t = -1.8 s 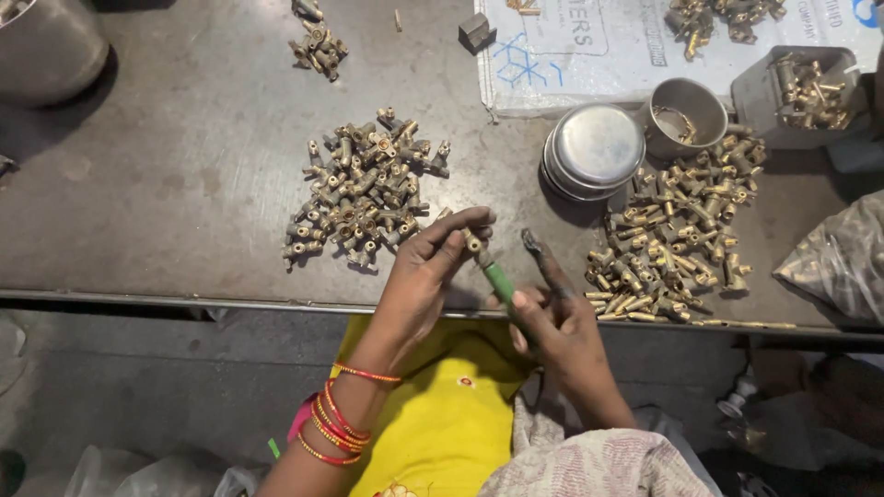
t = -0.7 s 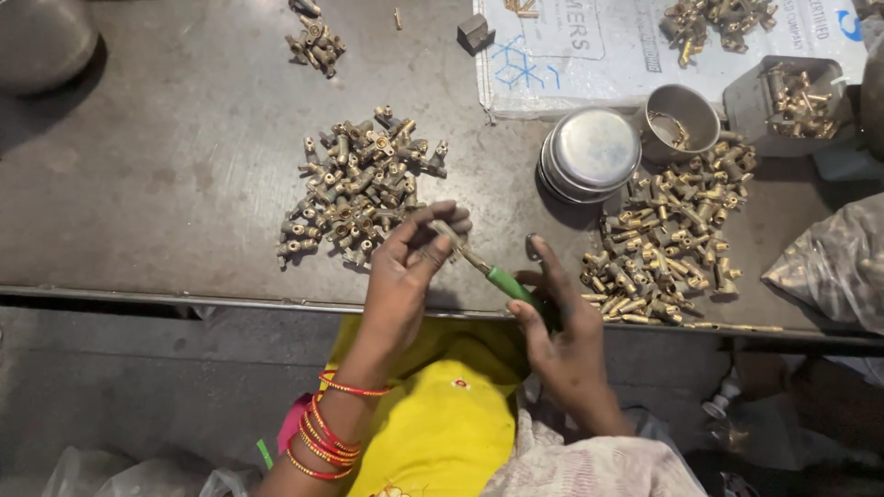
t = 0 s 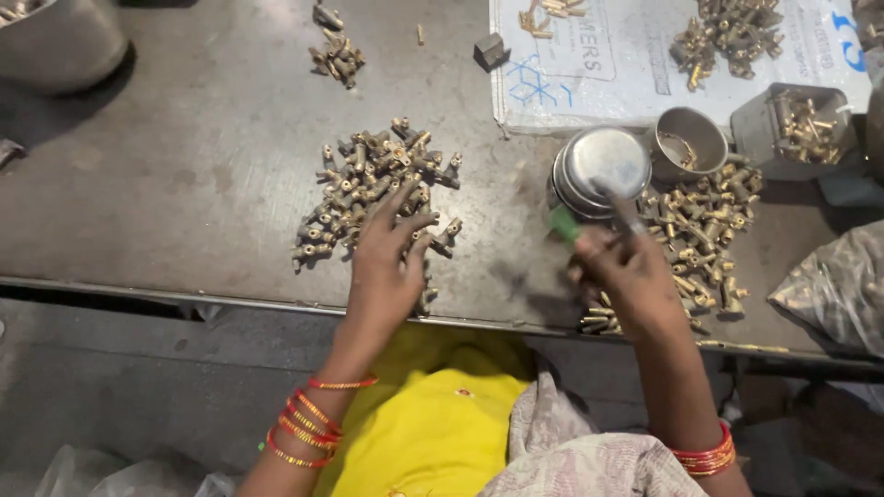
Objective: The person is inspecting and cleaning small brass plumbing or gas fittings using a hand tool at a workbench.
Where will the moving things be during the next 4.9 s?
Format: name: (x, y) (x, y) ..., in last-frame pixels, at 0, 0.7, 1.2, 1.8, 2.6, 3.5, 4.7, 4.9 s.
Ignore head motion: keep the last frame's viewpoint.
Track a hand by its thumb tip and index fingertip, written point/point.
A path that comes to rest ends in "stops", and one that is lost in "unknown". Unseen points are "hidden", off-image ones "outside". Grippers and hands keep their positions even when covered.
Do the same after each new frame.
green-handled hand tool: (569, 229) (507, 283) (519, 279) (521, 307) (509, 366) (501, 328) (507, 295) (515, 289)
small brass valve fitting: (446, 237) (469, 242) (479, 256) (482, 297) (490, 316) (466, 297) (479, 259) (482, 254)
left hand: (425, 237)/(428, 218) (457, 228)/(450, 225) (484, 246)/(465, 240) (505, 295)/(512, 278) (521, 310)/(527, 315) (501, 283)/(501, 280) (469, 250)/(484, 231) (481, 256)/(490, 227)
right hand: (580, 246)/(599, 185) (514, 301)/(536, 240) (526, 294)/(530, 237) (526, 327)/(566, 258) (493, 309)/(552, 234) (523, 319)/(540, 264) (524, 310)/(546, 251) (527, 305)/(550, 244)

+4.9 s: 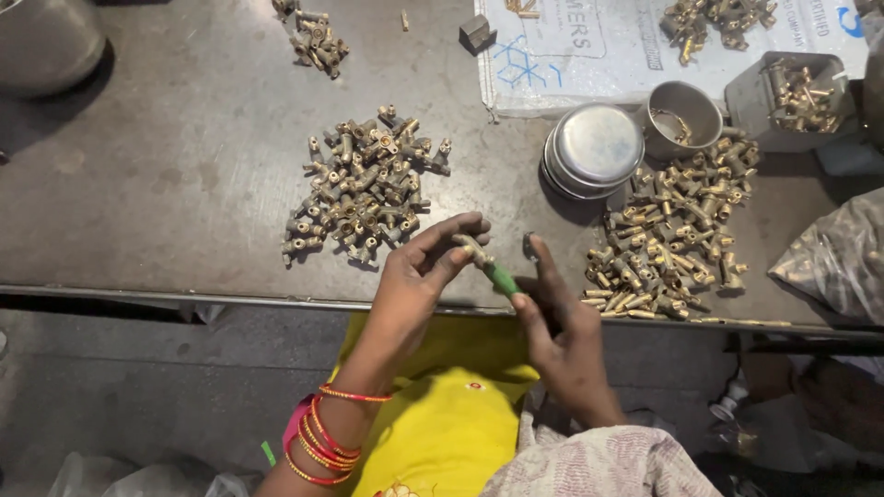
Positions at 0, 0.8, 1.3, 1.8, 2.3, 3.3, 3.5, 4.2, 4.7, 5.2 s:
green-handled hand tool: (506, 283) (507, 296) (509, 306) (544, 256) (514, 262) (507, 298) (501, 318) (500, 360) (495, 359) (498, 297)
small brass valve fitting: (470, 248) (443, 234) (474, 283) hidden hidden hidden hidden hidden hidden hidden
small brass valve fitting: (441, 157) (441, 157) (441, 157) (448, 158) (486, 219) (465, 288) (461, 288) (475, 296) (485, 302) (447, 253)
left hand: (468, 251)/(478, 220) (434, 233)/(435, 197) (462, 262)/(479, 253) (449, 159)/(442, 142) (477, 211)/(467, 209) (490, 291)/(491, 267) (491, 285)/(497, 269) (514, 305)/(521, 309) (509, 306)/(513, 306) (459, 242)/(466, 243)
right hand: (518, 299)/(540, 235) (521, 305)/(538, 242) (512, 326)/(509, 259) (551, 269)/(572, 217) (521, 274)/(550, 219) (514, 313)/(548, 242) (521, 322)/(540, 242) (493, 311)/(551, 226) (505, 277)/(509, 218) (511, 314)/(546, 242)

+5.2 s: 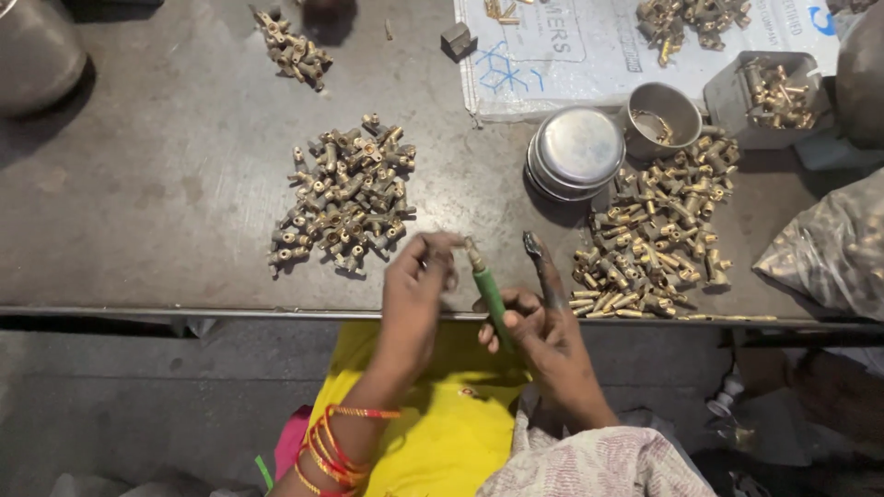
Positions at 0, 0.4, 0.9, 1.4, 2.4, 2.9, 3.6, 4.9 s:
green-handled hand tool: (492, 300) (481, 294) (503, 281) (505, 323) (576, 229) (513, 284) (507, 285) (490, 353)
small brass valve fitting: (439, 258) (454, 262) (461, 251) (416, 232) hidden hidden hidden hidden
small brass valve fitting: (402, 211) (402, 211) (402, 211) (402, 211) (402, 211) (443, 200) (464, 255) (462, 306)
left hand: (452, 246)/(458, 247) (438, 228)/(457, 224) (458, 247)/(466, 219) (419, 240)/(418, 211) (403, 228)/(403, 204) (442, 192)/(448, 188) (469, 253)/(470, 224) (490, 300)/(495, 298)
right hand: (505, 316)/(538, 244) (487, 317)/(525, 242) (512, 296)/(534, 235) (522, 311)/(497, 288) (586, 232)/(611, 171) (521, 298)/(537, 239) (508, 298)/(528, 239) (488, 315)/(519, 227)

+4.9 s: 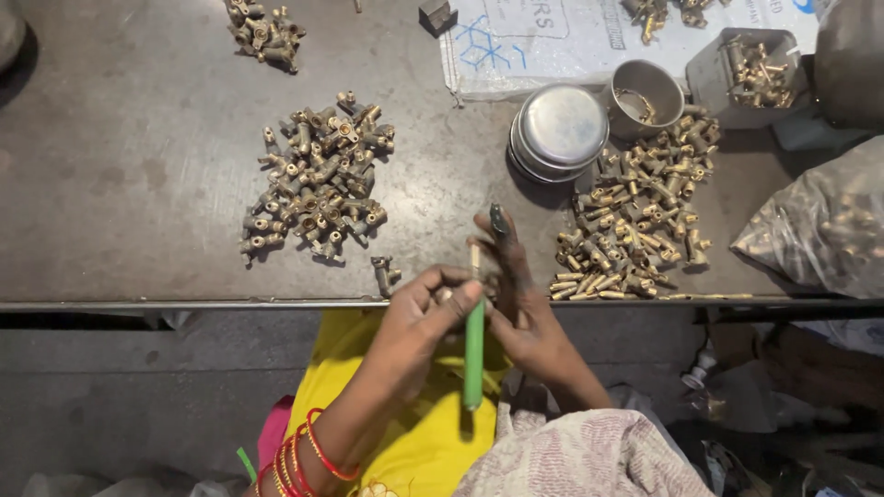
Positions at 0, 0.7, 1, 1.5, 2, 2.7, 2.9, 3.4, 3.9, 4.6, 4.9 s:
green-handled hand tool: (474, 342) (463, 363) (462, 342) (470, 295) (470, 280) (484, 292) (487, 297) (477, 281) (477, 281) (563, 221) (508, 263)
small brass valve fitting: (443, 295) (446, 304) (439, 292) (411, 251) (442, 252) (444, 245) (442, 244) (407, 225) (440, 251) (532, 87) outside
left hand: (473, 289)/(479, 286) (480, 299)/(486, 307) (467, 285)/(472, 286) (417, 242)/(428, 240) (434, 224)/(443, 215) (441, 243)/(451, 214) (433, 245)/(442, 215) (403, 229)/(402, 193) (433, 249)/(440, 224) (367, 231)/(368, 205) (378, 223)/(376, 216)
right hand: (471, 303)/(502, 212) (449, 294)/(449, 235) (504, 265)/(492, 189) (480, 308)/(511, 232) (479, 297)/(515, 223) (502, 285)/(496, 228) (505, 285)/(477, 283) (492, 298)/(513, 222) (489, 298)/(513, 223) (572, 220)/(608, 159) (516, 280)/(545, 215)

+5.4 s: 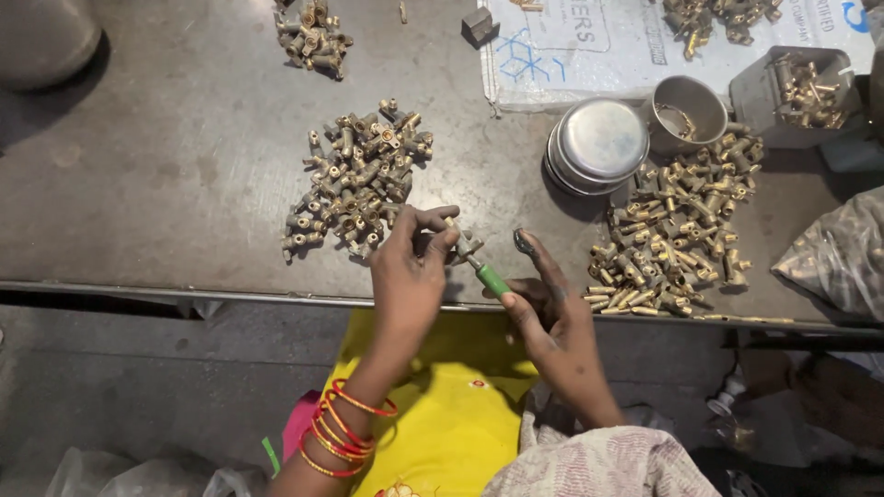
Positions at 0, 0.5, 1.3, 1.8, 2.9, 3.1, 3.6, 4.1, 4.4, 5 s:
green-handled hand tool: (493, 283) (506, 283) (487, 322) (495, 347) (478, 333) (474, 304) (478, 300) (516, 298) (504, 273) (519, 300)
small brass valve fitting: (463, 242) (460, 254) (458, 277) (471, 296) (454, 284) (437, 273) (428, 238) (471, 238) (471, 238) (419, 201)
left hand: (450, 232)/(439, 230) (471, 250)/(455, 212) (485, 270)/(490, 262) (504, 285)/(513, 293) (490, 279)/(495, 276) (470, 256)/(473, 254) (397, 200)/(433, 201) (459, 230)/(466, 198) (470, 239)/(476, 202) (411, 203)/(412, 169)
right hand: (506, 298)/(527, 234) (504, 300)/(539, 232) (507, 308)/(535, 227) (500, 282)/(544, 196) (518, 266)/(517, 186) (498, 306)/(509, 243) (495, 325)/(518, 250) (528, 294)/(536, 228) (516, 288)/(541, 215) (541, 293)/(522, 250)

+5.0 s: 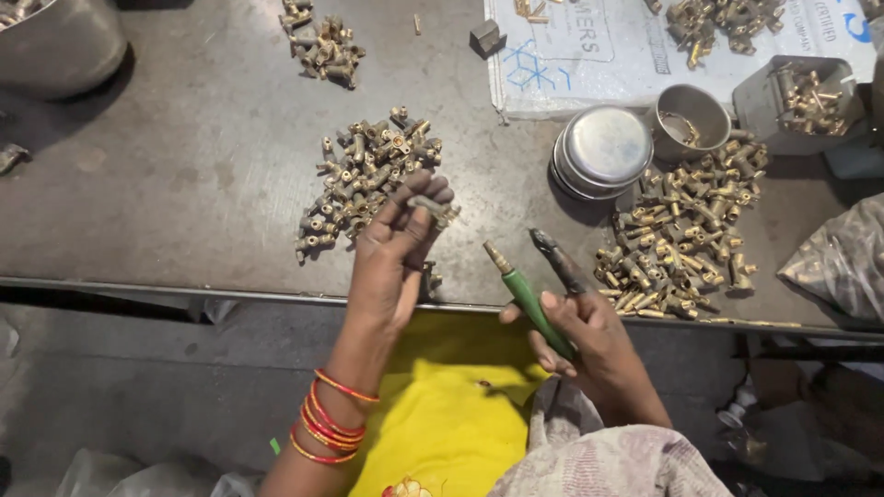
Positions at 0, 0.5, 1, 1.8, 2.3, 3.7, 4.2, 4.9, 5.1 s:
green-handled hand tool: (529, 305) (514, 288) (526, 308) (507, 324) (531, 266) (506, 296) (503, 308) (511, 380) (504, 375)
small brass valve fitting: (432, 208) (481, 259) (416, 203) (470, 314) (590, 13) hidden hidden hidden hidden
small brass valve fitting: (409, 217) (409, 217) (409, 217) (409, 217) (416, 211) (470, 266) (469, 297) (494, 324) hidden
left hand: (425, 210)/(426, 178) (480, 258)/(486, 230) (415, 203)/(410, 174) (447, 280)/(454, 261) (423, 217)/(412, 212) (476, 264)/(468, 221) (496, 296)/(499, 272) (526, 318)/(530, 327) (518, 313)/(526, 323)
right hand: (551, 298)/(531, 257) (524, 306)/(546, 238) (544, 300)/(518, 318) (524, 337)/(509, 284) (540, 281)/(567, 223) (518, 306)/(541, 243) (511, 319)/(543, 246) (496, 312)/(548, 237) (476, 352)/(542, 247)

